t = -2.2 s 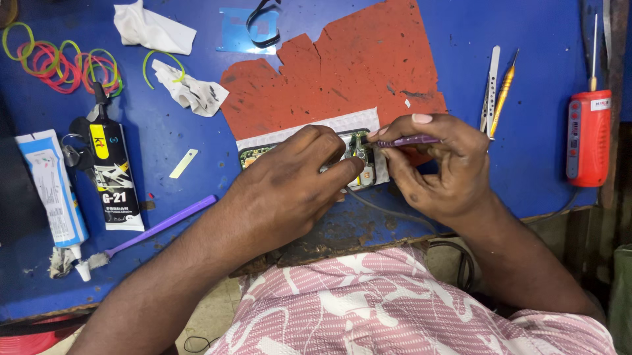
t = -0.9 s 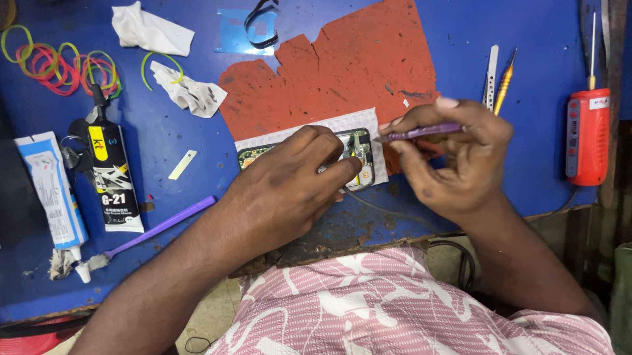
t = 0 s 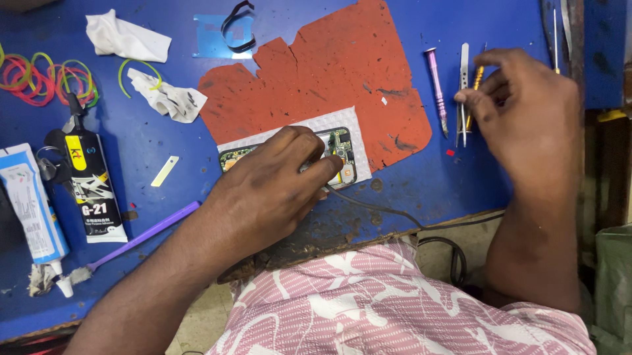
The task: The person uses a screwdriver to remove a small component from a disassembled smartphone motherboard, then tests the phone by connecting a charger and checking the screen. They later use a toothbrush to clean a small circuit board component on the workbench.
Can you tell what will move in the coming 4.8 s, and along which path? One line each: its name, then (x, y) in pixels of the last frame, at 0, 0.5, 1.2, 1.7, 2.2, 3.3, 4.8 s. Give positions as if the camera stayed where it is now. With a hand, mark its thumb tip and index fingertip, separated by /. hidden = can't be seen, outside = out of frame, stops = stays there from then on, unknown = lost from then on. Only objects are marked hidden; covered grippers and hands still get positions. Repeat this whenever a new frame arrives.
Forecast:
gold precision screwdriver: (477, 83) (514, 67) (393, 145) (355, 147) hidden (400, 76) (360, 136)
right hand: (466, 93)/(485, 64) (510, 77)/(528, 58) (376, 158)/(386, 125) (353, 164)/(368, 139) (367, 148)/(353, 139) (395, 74)/(414, 31) (350, 159)/(353, 144)

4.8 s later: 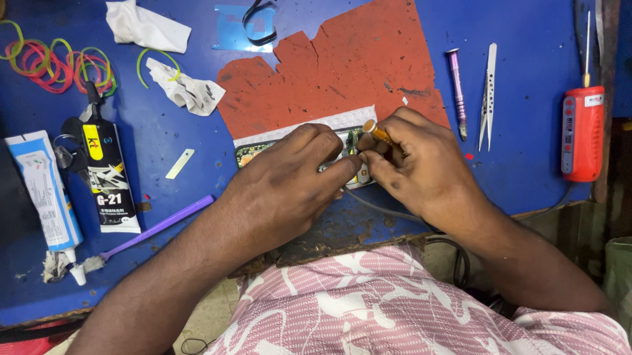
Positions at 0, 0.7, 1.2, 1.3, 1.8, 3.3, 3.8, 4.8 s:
gold precision screwdriver: (378, 134) (408, 133) (445, 103) (408, 121) (403, 146) (408, 243) (413, 215) (392, 88)
left hand: (339, 189)/(350, 166) (335, 188)/(349, 164) (336, 191)/(347, 164) (337, 192)/(349, 163) (336, 186)/(348, 162) (331, 190)/(345, 157) (328, 193)/(348, 153) (330, 190)/(345, 166)
right hand: (366, 158)/(369, 142) (384, 147)/(385, 137) (426, 118)/(411, 121) (394, 141)/(383, 136) (375, 166)/(378, 158) (379, 195)/(377, 189) (397, 201)/(384, 189) (376, 115)/(381, 94)

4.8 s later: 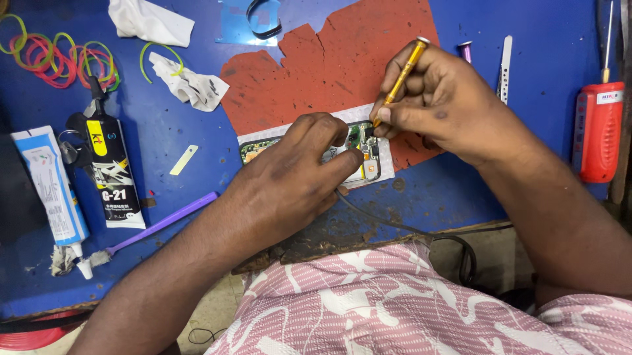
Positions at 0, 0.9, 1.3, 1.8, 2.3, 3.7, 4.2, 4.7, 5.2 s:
gold precision screwdriver: (400, 82) (419, 87) (406, 102) (354, 76) (336, 88) (415, 142) (423, 114) (461, 149) (427, 159)
small dark circuit board: (368, 138) (368, 138) (368, 138) (368, 138) (368, 138) (394, 135) (410, 91) (399, 85) (399, 85)
right hand: (383, 110)/(389, 89) (398, 106)/(413, 90) (386, 123)/(394, 99) (365, 120)/(352, 94) (354, 129)/(347, 108) (387, 159)/(396, 113) (399, 121)/(402, 70) (419, 123)/(420, 114) (391, 147)/(391, 132)

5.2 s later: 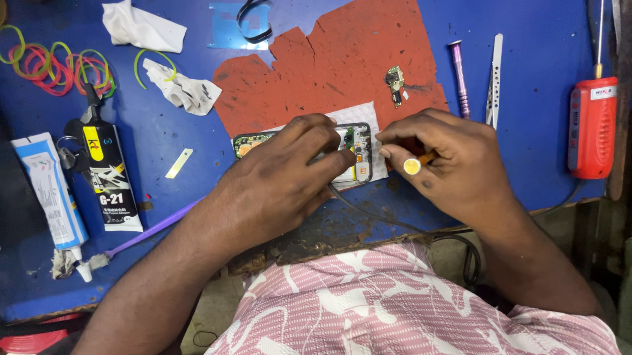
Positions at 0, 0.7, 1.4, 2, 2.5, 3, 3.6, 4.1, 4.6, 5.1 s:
gold precision screwdriver: (420, 162) (371, 96) (404, 102) (419, 170) (417, 182) (417, 183) (413, 184) (412, 181) (404, 185) (403, 190)
disassembled smartphone: (303, 159) (305, 161) (299, 161) (297, 162) (297, 161) (297, 159) (294, 157) (294, 158) (291, 155) (288, 155)
black charging cable: (388, 221) (390, 219) (441, 190) (440, 218) (442, 217) (441, 216) (438, 217) stops
left hand: (332, 195)/(347, 160) (339, 191)/(356, 162) (334, 191)/(354, 159) (320, 201)/(331, 150) (318, 199)/(333, 151) (316, 197)/(332, 152) (310, 192)/(330, 151) (313, 194)/(331, 153) (310, 189)/(335, 151) (309, 186)/(342, 152)
right hand: (385, 150)/(384, 136) (358, 116)/(359, 100) (394, 111)/(376, 90) (388, 165)/(385, 146) (388, 168)/(383, 148) (386, 167)/(382, 147) (388, 171)/(375, 151) (386, 172)/(374, 153) (385, 171)/(370, 153) (380, 171)/(368, 154)

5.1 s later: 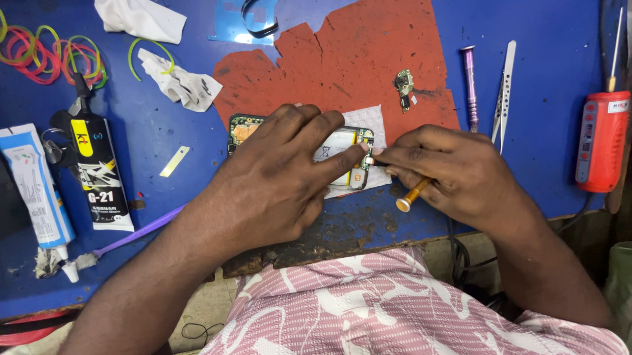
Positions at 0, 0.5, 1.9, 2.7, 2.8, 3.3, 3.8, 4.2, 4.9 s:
gold precision screwdriver: (415, 192) (414, 192) (419, 190) (414, 201) (414, 201) (419, 198) (460, 111) (474, 138) (474, 138)
disassembled smartphone: (299, 152) (300, 152) (299, 151) (300, 149) (300, 149) (298, 150) (303, 157) (302, 161) (362, 58)
black charging cable: (450, 225) (451, 225) (451, 224) (452, 228) (452, 228) (448, 223) (449, 210) (449, 210) (452, 253)
left hand: (319, 185)/(355, 151) (321, 188)/(355, 152) (322, 186)/(352, 151) (323, 183)/(351, 150) (322, 183)/(351, 151) (321, 192)/(351, 151) (296, 197)/(313, 119) (300, 207)/(314, 127) (220, 144)/outside
right hand: (391, 171)/(380, 153) (388, 173)/(381, 155) (399, 165)/(388, 152) (392, 171)/(390, 161) (391, 171)/(390, 162) (392, 175)/(389, 158) (460, 113)/(472, 98) (362, 196)/(375, 144) (445, 121)/(367, 78)

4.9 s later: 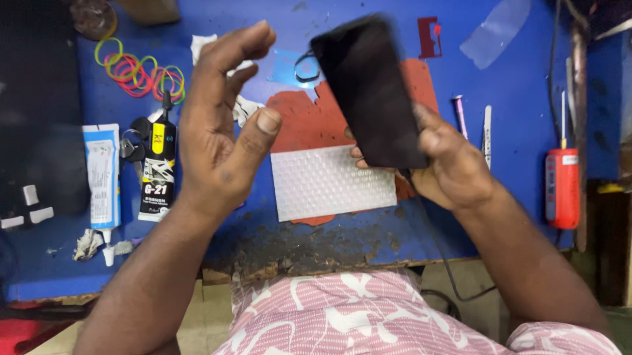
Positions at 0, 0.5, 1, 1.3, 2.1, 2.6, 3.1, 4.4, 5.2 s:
disassembled smartphone: (369, 94) (331, 97) (319, 117) (319, 119) (400, 84) (402, 87) (402, 84) (419, 72) (414, 73)
black charging cable: (437, 247) (411, 249) (422, 261) (421, 262) (425, 240) (424, 238) (423, 237) (426, 233) (423, 232)
left hand: (289, 121)/(260, 38) (310, 150)/(257, 35) (315, 157)/(265, 57) (314, 155)/(269, 59) (317, 155)/(285, 51) (320, 154)/(302, 51) (319, 154)/(307, 56) (316, 144)/(314, 65) (307, 141)/(309, 64)
right hand: (426, 134)/(370, 110) (360, 163)/(348, 102) (336, 176)/(329, 120) (334, 178)/(329, 123) (458, 123)/(382, 112) (460, 125)/(380, 104) (457, 124)/(383, 102) (476, 114)/(394, 96) (472, 116)/(391, 90)

